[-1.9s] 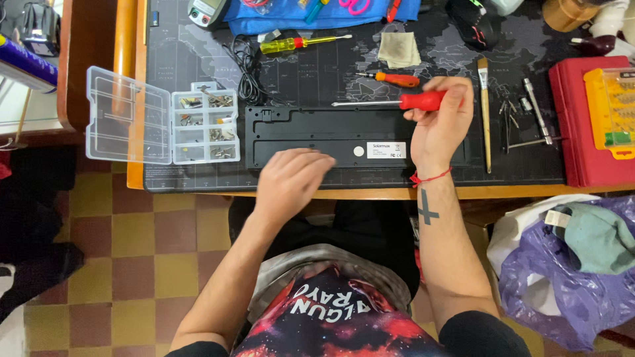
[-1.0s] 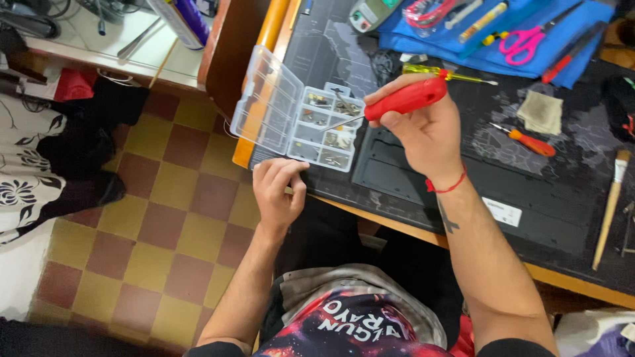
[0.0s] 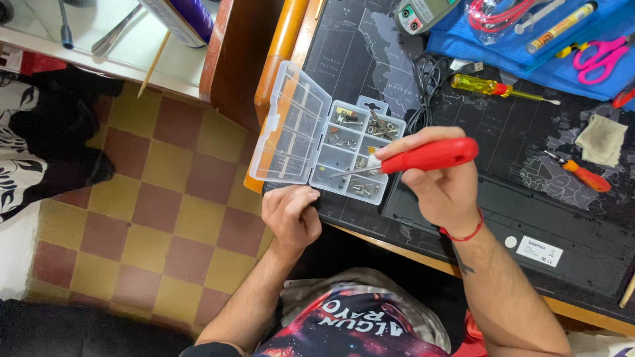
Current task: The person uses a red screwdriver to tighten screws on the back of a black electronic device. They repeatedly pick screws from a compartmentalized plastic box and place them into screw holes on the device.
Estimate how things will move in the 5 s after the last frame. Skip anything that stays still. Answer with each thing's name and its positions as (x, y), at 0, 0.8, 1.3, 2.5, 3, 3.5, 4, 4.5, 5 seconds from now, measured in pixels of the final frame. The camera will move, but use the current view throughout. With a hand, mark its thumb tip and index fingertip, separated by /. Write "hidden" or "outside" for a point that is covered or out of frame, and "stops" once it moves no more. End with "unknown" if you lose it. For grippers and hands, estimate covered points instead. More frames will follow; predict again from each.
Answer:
red-handled screwdriver: (402, 162) (580, 169) (585, 183) (595, 187) (608, 192) (607, 200) (614, 187) (630, 178) (583, 178)
tiny screw: (330, 178) (459, 193) (464, 194) (469, 197) (473, 204) (473, 201) (485, 202) (522, 183) (505, 176)
left hand: (301, 200)/(317, 195) (434, 209)/(442, 169) (445, 194)/(453, 190) (459, 199)/(464, 194) (470, 207)/(471, 197) (470, 201)/(470, 194) (488, 201)/(488, 198) (475, 218)/(481, 205) (491, 227)/(486, 195)
right hand: (408, 172)/(410, 145) (626, 170)/(604, 139) (619, 186)/(611, 156) outside/(630, 160) outside (622, 216)/outside (633, 200)/outside (634, 175)/outside (564, 182)/(612, 144)

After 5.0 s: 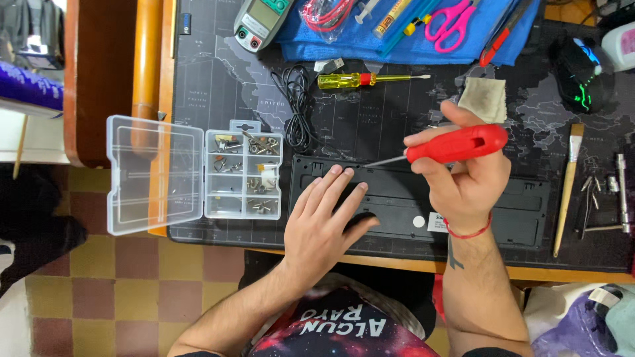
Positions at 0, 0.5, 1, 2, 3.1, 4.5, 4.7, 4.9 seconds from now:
red-handled screwdriver: (429, 152) (410, 157) (382, 165) (373, 185) (386, 179) (388, 173) (388, 183) (392, 181)
left hand: (380, 214)/(365, 185) (379, 212)/(365, 184) (380, 216)/(363, 189) (378, 225)/(363, 192) (368, 214)/(363, 191) stops
right hand: (412, 160)/(444, 113) (388, 170)/(421, 121) (368, 176)/(378, 144) (371, 189)/(361, 173) (387, 183)/(390, 169) (378, 180)/(394, 151) (395, 188)/(382, 167) (376, 200)/(401, 175)

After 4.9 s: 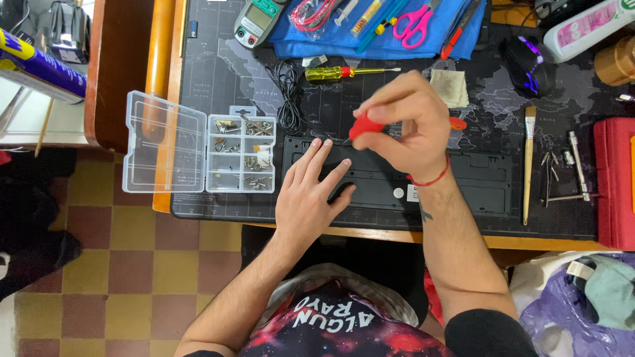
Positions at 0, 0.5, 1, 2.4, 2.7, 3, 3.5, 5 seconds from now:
right hand: (353, 143)/(371, 119) (361, 133)/(365, 123) (357, 126)/(378, 110) (359, 124)/(367, 115) (369, 124)/(367, 119) (367, 135)/(366, 123) (353, 128)/(363, 116) (350, 132)/(367, 112)

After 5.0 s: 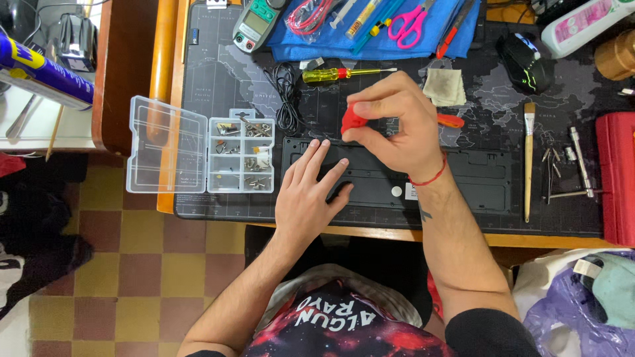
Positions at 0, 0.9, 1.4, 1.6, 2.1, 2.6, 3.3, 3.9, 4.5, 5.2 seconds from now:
red-handled screwdriver: (353, 119) (345, 120) (391, 101) (399, 98) (392, 98) (386, 104) (263, 123) (236, 154) (241, 137) (330, 85)
tiny screw: hidden hidden hidden hidden hidden hidden hidden hidden (200, 165) (273, 146)
left hand: (348, 183)/(346, 161) (347, 181)/(347, 161) (345, 183)/(346, 167) (345, 182)/(344, 167) (352, 182)/(348, 156) (324, 219)/(318, 203) (250, 210)/(256, 201) (222, 210)/(223, 191) (218, 220)/(225, 195) (238, 199)/(245, 189)
right hand: (342, 131)/(357, 111) (333, 129)/(337, 106) (382, 111)/(428, 52) (393, 104)/(429, 58) (388, 103)/(416, 65) (410, 88)/(418, 68) (256, 131)/(253, 93) (228, 168)/(232, 137) (236, 147)/(240, 119) (336, 77)/(338, 47)

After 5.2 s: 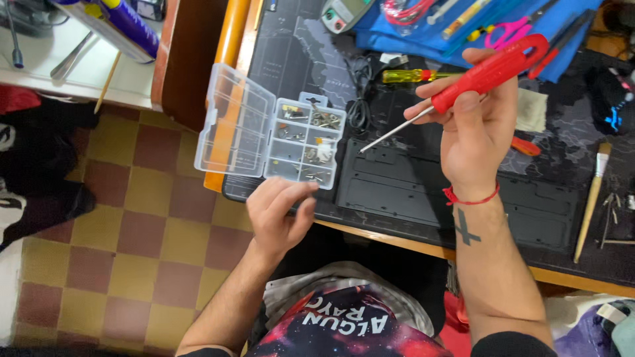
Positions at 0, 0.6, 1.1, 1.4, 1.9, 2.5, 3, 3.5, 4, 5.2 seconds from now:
red-handled screwdriver: (449, 98) (490, 106) (493, 111) (497, 115) (496, 118) (489, 119) (452, 121) (432, 133) (414, 137) (390, 135)
tiny screw: (361, 151) (396, 154) (395, 157) (394, 157) (393, 159) (395, 141) (377, 138) (365, 138) (360, 141) hidden
left hand: (312, 201)/(315, 189) (389, 171)/(395, 153) (388, 165)/(389, 159) (385, 164)/(386, 156) (385, 164)/(385, 155) (360, 167)/(360, 153) (361, 178)/(364, 164) stops
right hand: (470, 94)/(465, 57) (518, 101)/(504, 68) (520, 109)/(511, 75) (525, 116)/(518, 78) (513, 121)/(512, 92) (494, 123)/(508, 97) (451, 124)/(462, 102) (425, 141)/(441, 116) (399, 148)/(410, 117) (382, 142)/(398, 134)

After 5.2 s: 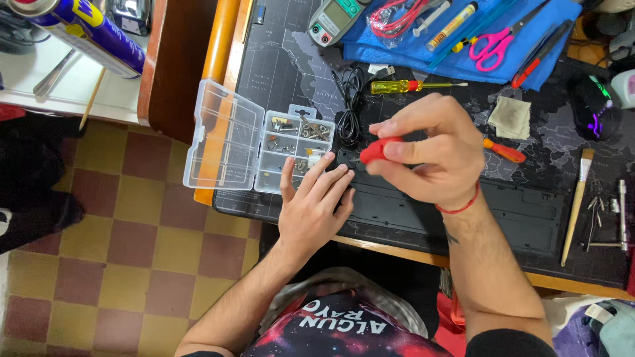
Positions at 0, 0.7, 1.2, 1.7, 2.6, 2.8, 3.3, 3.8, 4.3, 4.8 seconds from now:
right hand: (371, 159)/(386, 151) (361, 164)/(380, 146) (360, 183)/(383, 146) (370, 171)/(377, 148) (370, 162)/(381, 155) (368, 168)/(391, 150) (375, 163)/(380, 152) (366, 161)/(370, 152) (361, 162)/(383, 141) (367, 161)/(381, 140)

